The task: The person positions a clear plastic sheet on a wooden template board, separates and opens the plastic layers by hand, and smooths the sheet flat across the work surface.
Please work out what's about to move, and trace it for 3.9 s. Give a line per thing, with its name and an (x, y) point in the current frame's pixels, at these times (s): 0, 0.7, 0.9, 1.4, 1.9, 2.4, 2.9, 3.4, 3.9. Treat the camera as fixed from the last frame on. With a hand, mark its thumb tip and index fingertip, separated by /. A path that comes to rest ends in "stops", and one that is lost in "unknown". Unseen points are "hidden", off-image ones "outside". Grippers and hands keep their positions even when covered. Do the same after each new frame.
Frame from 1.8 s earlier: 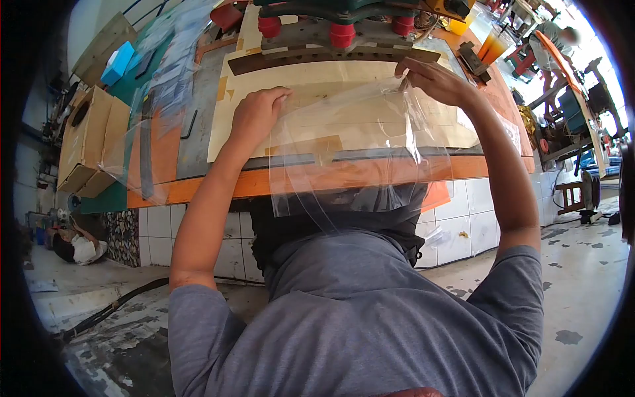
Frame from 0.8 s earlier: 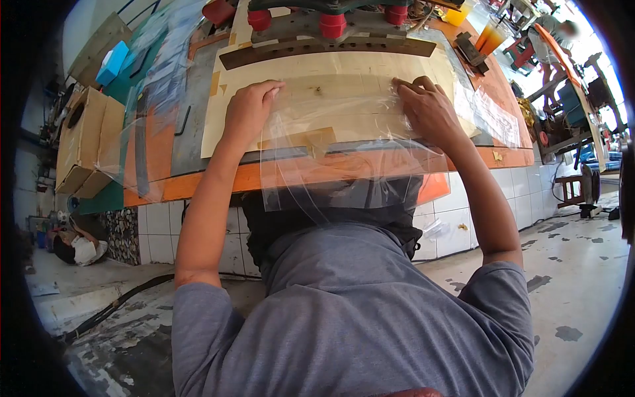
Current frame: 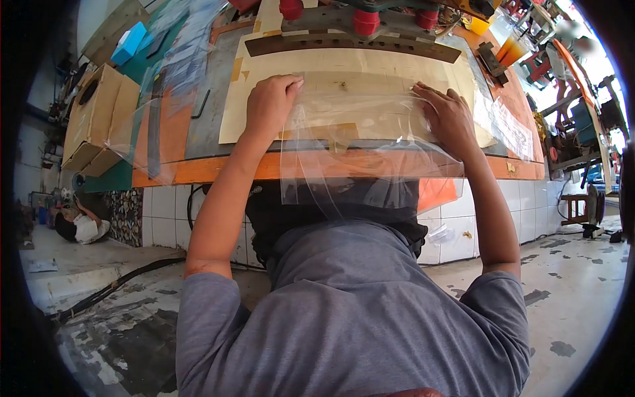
clear plastic sheet: (362, 140) (362, 130) (363, 129) (367, 131) (372, 132) (370, 129) (370, 125) (370, 127) (371, 134)
left hand: (301, 84)/(299, 78) (305, 74)/(302, 69) stops
right hand: (424, 105)/(417, 90) (424, 91)/(417, 79) (424, 90)/(419, 78) (426, 90)/(420, 81) (429, 89)/(422, 78) stops

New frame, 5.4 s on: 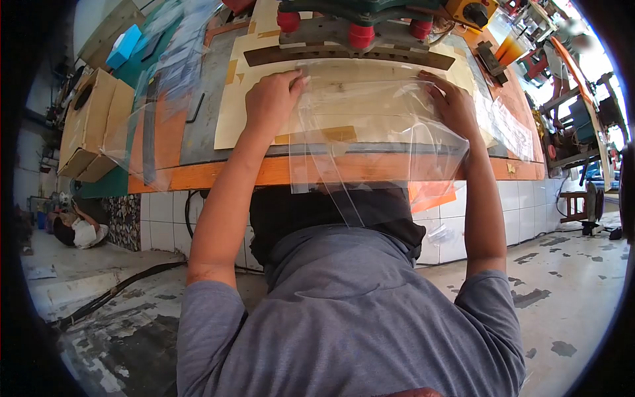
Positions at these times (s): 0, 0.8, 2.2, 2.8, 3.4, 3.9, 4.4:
left hand: (306, 81)/(298, 76) (305, 81)/(298, 76) (327, 134)/(319, 107) (323, 133)/(318, 111) unknown
right hand: (428, 87)/(422, 76) (430, 87)/(422, 77) (406, 120)/(419, 98) (409, 119)/(422, 97) unknown

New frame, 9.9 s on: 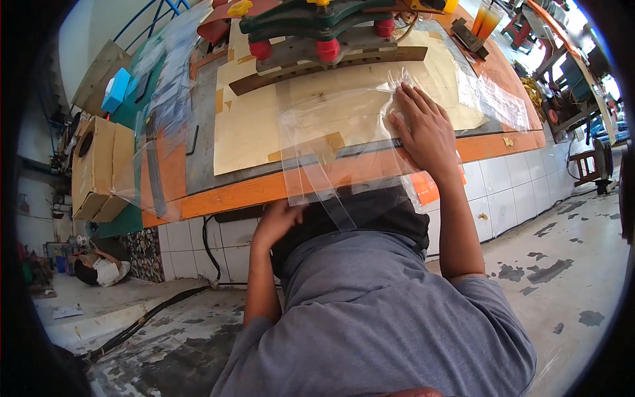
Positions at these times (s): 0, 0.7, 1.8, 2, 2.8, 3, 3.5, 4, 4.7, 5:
left hand: (304, 206)/(303, 210) (302, 138)/(291, 111) (305, 142)/(286, 113) (306, 143)/(287, 112) unknown

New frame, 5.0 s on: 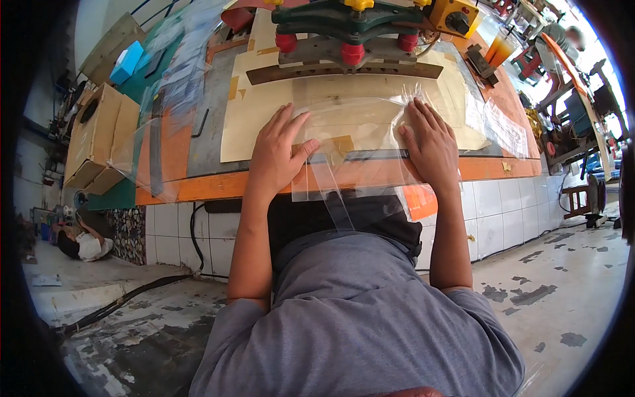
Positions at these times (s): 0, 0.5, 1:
right hand: (403, 127)/(414, 104) (403, 127)/(415, 102) (415, 121)/(423, 94)

